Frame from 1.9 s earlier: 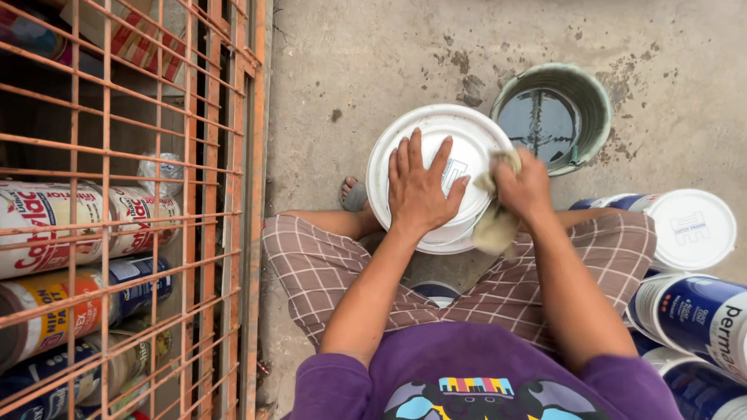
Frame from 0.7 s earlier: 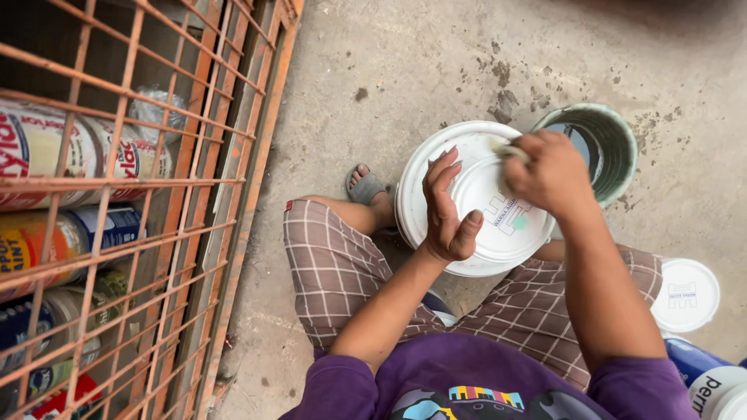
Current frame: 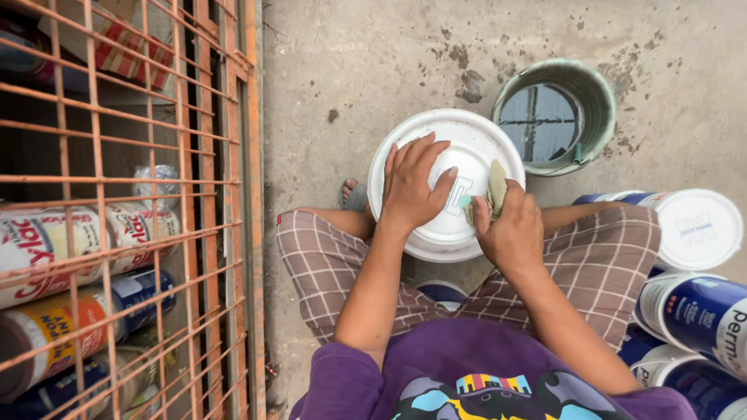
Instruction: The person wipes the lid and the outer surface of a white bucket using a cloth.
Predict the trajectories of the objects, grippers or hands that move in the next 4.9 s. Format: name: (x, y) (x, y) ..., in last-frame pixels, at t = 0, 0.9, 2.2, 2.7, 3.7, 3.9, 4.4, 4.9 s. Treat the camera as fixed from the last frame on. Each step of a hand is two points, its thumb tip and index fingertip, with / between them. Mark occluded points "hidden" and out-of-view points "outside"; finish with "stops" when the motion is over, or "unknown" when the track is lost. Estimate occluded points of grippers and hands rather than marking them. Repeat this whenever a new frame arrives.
small white and blue paint bucket: (449, 192) (436, 191) (443, 197) (440, 203) (438, 201) (439, 204) stops
beige cloth: (494, 190) (463, 145) (470, 219) (487, 188) (470, 196) (487, 206) (501, 166) (480, 159)
left hand: (455, 170)/(448, 143) (459, 203)/(408, 163) (463, 190)/(424, 158) (461, 205)/(411, 165) (408, 165)/(386, 162) (397, 161)/(388, 151) (409, 169)/(413, 161) (399, 174)/(402, 170)
right hand: (477, 200)/(508, 180) (456, 156)/(475, 144) (448, 236)/(474, 228) (478, 187)/(497, 185) (464, 213)/(479, 196) (468, 220)/(500, 202) (469, 181)/(502, 165) (479, 162)/(491, 150)

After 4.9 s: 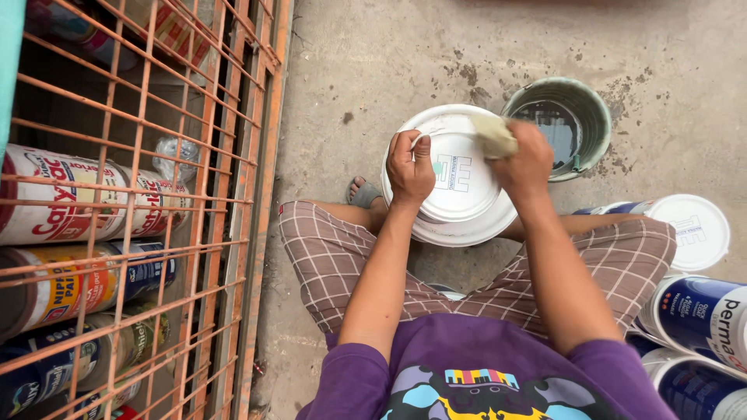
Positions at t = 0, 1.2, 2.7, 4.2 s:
beige cloth: (494, 136) (539, 152) (495, 146) (439, 135)
left hand: (422, 137)/(424, 138) (423, 134)/(427, 136) (430, 132)/(433, 133) (406, 142)/(403, 127)
right hand: (493, 140)/(505, 128) (539, 156)/(568, 129) (473, 150)/(493, 133) (456, 138)/(448, 130)

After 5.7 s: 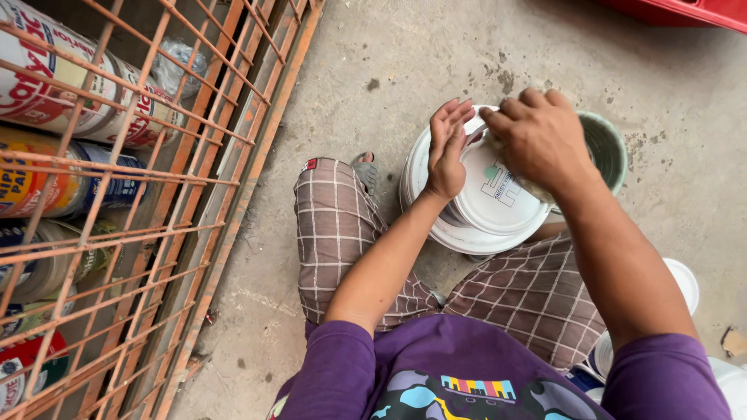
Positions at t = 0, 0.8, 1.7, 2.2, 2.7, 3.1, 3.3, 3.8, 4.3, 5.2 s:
small white and blue paint bucket: (496, 184) (494, 187) (517, 180) (515, 179) (504, 178) (508, 176) (501, 181) (519, 184) (512, 181) (460, 171)
beige cloth: (514, 163) (549, 142) (548, 137) (547, 128) (596, 208) (538, 169) (525, 151) (546, 227) (549, 189) (481, 161)
left hand: (457, 128)/(455, 103) (438, 133)/(427, 105) (507, 171)/(483, 110) (504, 133)/(499, 133) (479, 120)/(479, 126) (493, 126)/(493, 112) (490, 144)/(502, 123) (519, 161)/(521, 129) (547, 178)/(529, 132) (479, 165)/(456, 130)
right hand: (497, 132)/(490, 120) (456, 162)/(462, 159) (546, 125)/(554, 115) (563, 141)/(554, 129) (617, 214)/(646, 224) (508, 194)/(541, 167) (513, 153)/(543, 139) (542, 226)/(536, 205) (550, 176)/(562, 181) (480, 166)/(487, 151)

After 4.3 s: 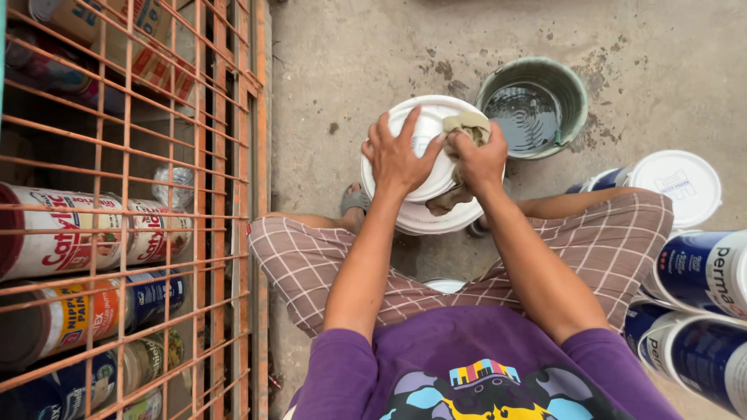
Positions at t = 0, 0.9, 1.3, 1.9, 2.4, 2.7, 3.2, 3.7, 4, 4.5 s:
small white and blue paint bucket: (420, 154) (373, 167) (381, 169) (383, 167) (385, 165) (381, 160) (384, 161) (375, 155) (380, 154) (375, 160)
beige cloth: (461, 146) (391, 150) (377, 171) (408, 183) (406, 181) (394, 198) (391, 227) (386, 154) (391, 159) (403, 139)
left hand: (442, 139)/(415, 109) (382, 155)/(357, 136) (357, 153)/(349, 150) (373, 135)/(358, 138) (369, 137)/(354, 141) (359, 125)/(348, 133) (350, 119)/(341, 130) (340, 121)/(336, 134) (343, 123)/(339, 135) (352, 127)/(344, 137)
right hand: (453, 135)/(471, 134) (392, 155)/(391, 140) (375, 179)/(370, 167) (400, 188)/(407, 175) (405, 176)/(402, 164) (391, 201)/(394, 191) (390, 224)/(385, 212) (384, 172)/(390, 147) (393, 162)/(397, 145) (404, 145)/(408, 134)

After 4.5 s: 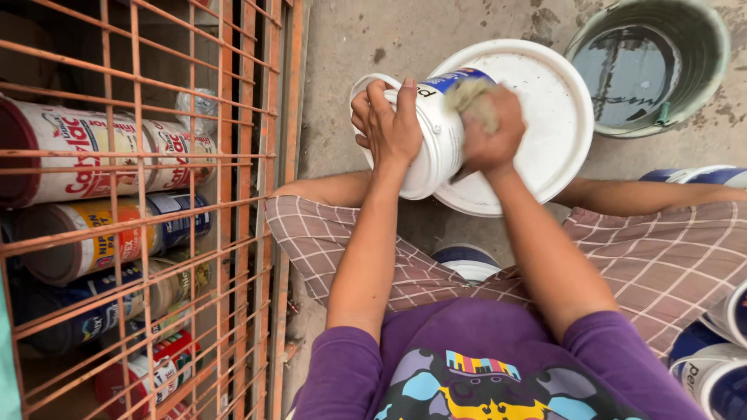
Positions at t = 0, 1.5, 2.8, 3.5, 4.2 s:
small white and blue paint bucket: (432, 128) (455, 154) (454, 165) (458, 166) (455, 172)
beige cloth: (472, 103) (497, 93) (488, 127) (488, 110) (491, 126)
left hand: (410, 83)/(396, 90) (461, 163)/(436, 135) (485, 188)/(471, 147) (469, 194)/(441, 146) (452, 127)/(461, 111)
right hand: (472, 112)/(480, 97) (503, 110)/(502, 101) (480, 126)/(472, 108) (488, 115)/(489, 96) (495, 136)/(494, 113)

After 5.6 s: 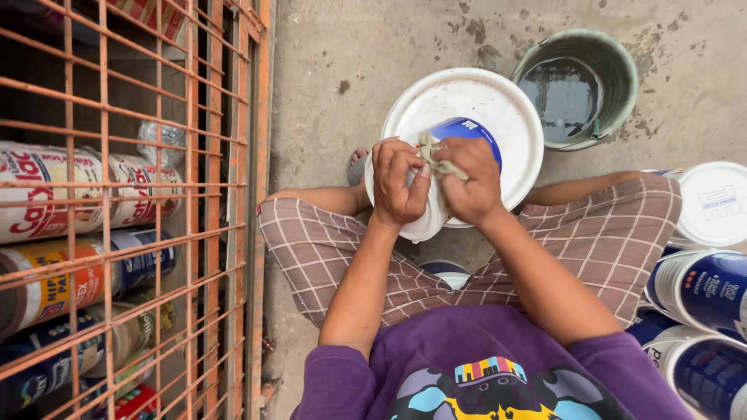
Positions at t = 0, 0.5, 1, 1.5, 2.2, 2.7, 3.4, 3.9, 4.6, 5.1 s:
small white and blue paint bucket: (439, 173) (443, 175) (438, 171) (444, 172) (448, 166) (456, 172) (443, 175) (452, 159) stops
beige cloth: (437, 159) (483, 123) (459, 162) (484, 174) (478, 117) (516, 128) (464, 137) (461, 168) (451, 173) (464, 198)
left hand: (429, 166)/(421, 168) (438, 172)/(431, 174) (435, 161)/(433, 164) (423, 156)/(417, 160) (430, 153)/(422, 163) (431, 157)/(425, 164) (432, 153)/(426, 161) (431, 139)/(429, 142) (414, 138)/(414, 139) (406, 127)/(406, 128)
right hand: (446, 167)/(438, 160) (487, 123)/(477, 117) (470, 161)/(459, 155) (489, 179)/(485, 161) (481, 119)/(469, 114) (531, 115)/(525, 105) (486, 142)/(476, 112) (468, 191)/(468, 176) (457, 186)/(464, 181) (462, 202)/(471, 201)

